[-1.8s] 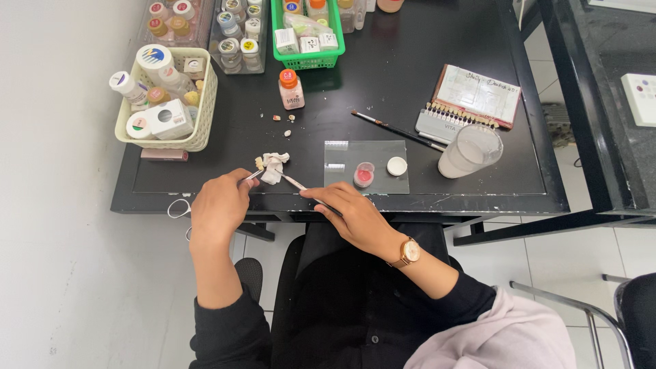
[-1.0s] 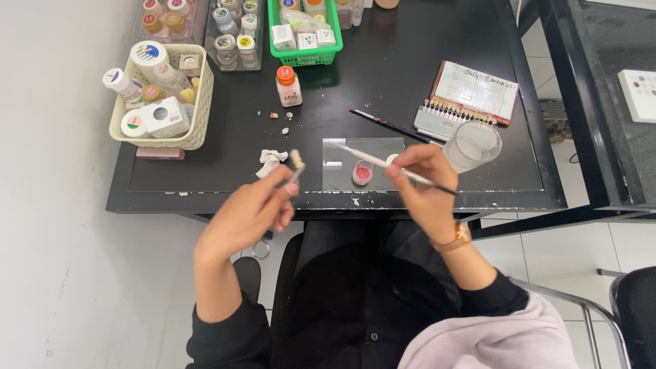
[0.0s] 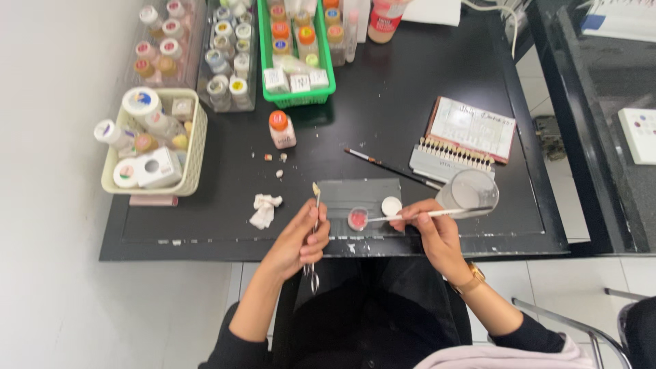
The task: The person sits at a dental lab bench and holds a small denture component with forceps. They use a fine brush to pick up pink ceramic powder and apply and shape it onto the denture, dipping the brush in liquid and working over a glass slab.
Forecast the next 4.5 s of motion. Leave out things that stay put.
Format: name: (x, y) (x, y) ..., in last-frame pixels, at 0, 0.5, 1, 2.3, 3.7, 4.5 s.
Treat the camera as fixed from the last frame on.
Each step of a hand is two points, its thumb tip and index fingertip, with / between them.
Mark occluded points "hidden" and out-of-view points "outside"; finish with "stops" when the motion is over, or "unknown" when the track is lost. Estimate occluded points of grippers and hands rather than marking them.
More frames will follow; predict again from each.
metal forceps clamping a denture piece: (315, 238) (316, 238) (323, 252) (326, 253) (323, 246) (323, 257)
white-handled fine brush: (430, 213) (425, 227) (431, 235) (423, 234) (430, 223) (428, 227)
left hand: (313, 208)/(321, 221) (319, 209)/(327, 221) (330, 221)/(334, 234) (330, 224)/(331, 237) (324, 218)/(328, 228) (327, 235)/(332, 247)
right hand: (422, 216)/(407, 217) (418, 226)/(405, 227) (422, 231)/(407, 234) (417, 233)/(402, 244) (412, 224)/(401, 219) (401, 225)/(392, 222)

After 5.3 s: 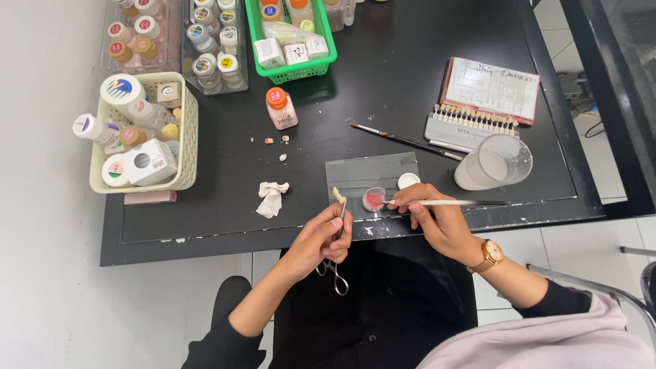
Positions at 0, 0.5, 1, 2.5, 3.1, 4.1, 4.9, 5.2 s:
metal forceps clamping a denture piece: (336, 243) (337, 247) (344, 260) (350, 258) stops
white-handled fine brush: (445, 202) (450, 205) (450, 217) (452, 207) (455, 214) (457, 201) (449, 210) (457, 223)
left hand: (339, 219)/(345, 231) (339, 227)/(345, 239) (341, 238)/(343, 255) (346, 233)/(363, 249) (347, 235)/(364, 250) (349, 235)/(372, 242) (346, 236)/(353, 254) (349, 238)/(366, 249)
right hand: (412, 203)/(401, 202) (421, 208)/(410, 205) (418, 218)/(405, 216) (422, 211)/(410, 211) (422, 213)/(410, 214) (433, 206)/(421, 206) (422, 216)/(428, 205) (427, 222)/(432, 209)

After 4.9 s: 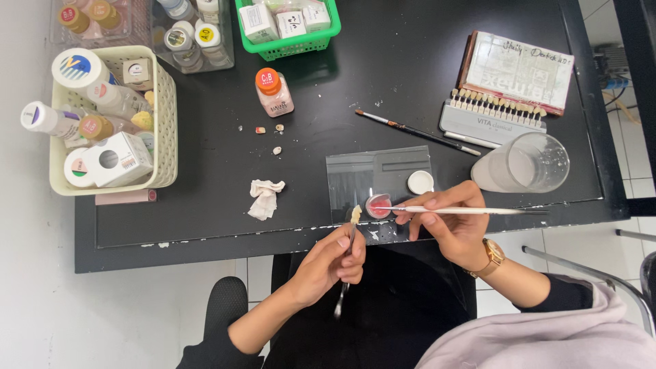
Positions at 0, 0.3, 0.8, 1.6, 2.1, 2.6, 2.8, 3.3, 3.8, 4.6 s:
white-handled fine brush: (461, 210) (469, 225) (450, 246) (453, 240) (461, 235) (471, 235) (478, 238) (491, 234) (490, 227) (576, 156)
left hand: (347, 235)/(354, 253) (351, 237)/(368, 249) (353, 238)/(364, 248) (348, 231)/(358, 240) stops
right hand: (430, 216)/(437, 203) (436, 222)/(442, 207) (409, 239)/(415, 229) (411, 235)/(418, 224) (424, 233)/(432, 222) (427, 224)/(441, 219) (433, 226)/(444, 221) (446, 223)/(462, 218) (445, 216)/(465, 212) (579, 142)/(578, 147)

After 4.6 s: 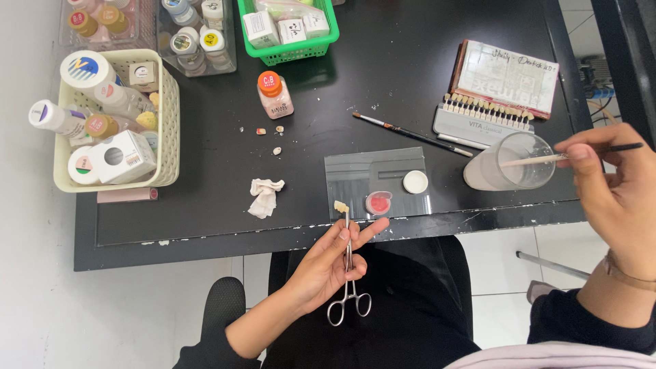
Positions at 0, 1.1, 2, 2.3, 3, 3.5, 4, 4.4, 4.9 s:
white-handled fine brush: (564, 157) (605, 189) (436, 250) (435, 243) (433, 242) (431, 241) (427, 242) (426, 248) (426, 249)
right hand: (566, 144)/(565, 149) outside/(641, 188) (465, 278)/(451, 248) (457, 268)/(444, 241) (452, 269)/(441, 243) (447, 275)/(436, 246) (446, 274)/(435, 245) (443, 276)/(432, 246) (441, 278)/(431, 249)

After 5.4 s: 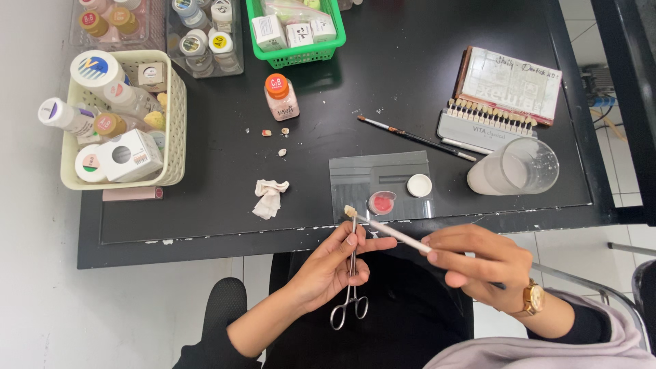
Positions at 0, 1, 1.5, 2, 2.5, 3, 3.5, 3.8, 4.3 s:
metal forceps clamping a denture piece: (353, 265) (352, 301) (244, 230) (282, 246) (370, 271) (357, 273) stops
white-handled fine brush: (428, 250) (372, 229) (327, 228) (403, 226) (457, 227) (455, 213) (458, 209) (460, 210) (451, 228)
crumpled white tissue: (269, 199) (269, 199) (274, 197) (298, 209) stops
left hand: (349, 231)/(363, 237) (350, 282)/(358, 297) (230, 204)/(247, 200) (281, 220)/(302, 220) (369, 243)/(380, 257) (359, 241)/(366, 258) (360, 241)/(370, 254) (359, 241)/(369, 253) (356, 239)/(366, 248)
right hand: (442, 282)/(433, 253) (410, 253)/(389, 234) (355, 252)/(331, 226) (444, 238)/(422, 220) (484, 242)/(471, 225) (479, 218)/(461, 210) (490, 211)/(469, 205) (493, 209)/(469, 205) (467, 222)/(483, 220)

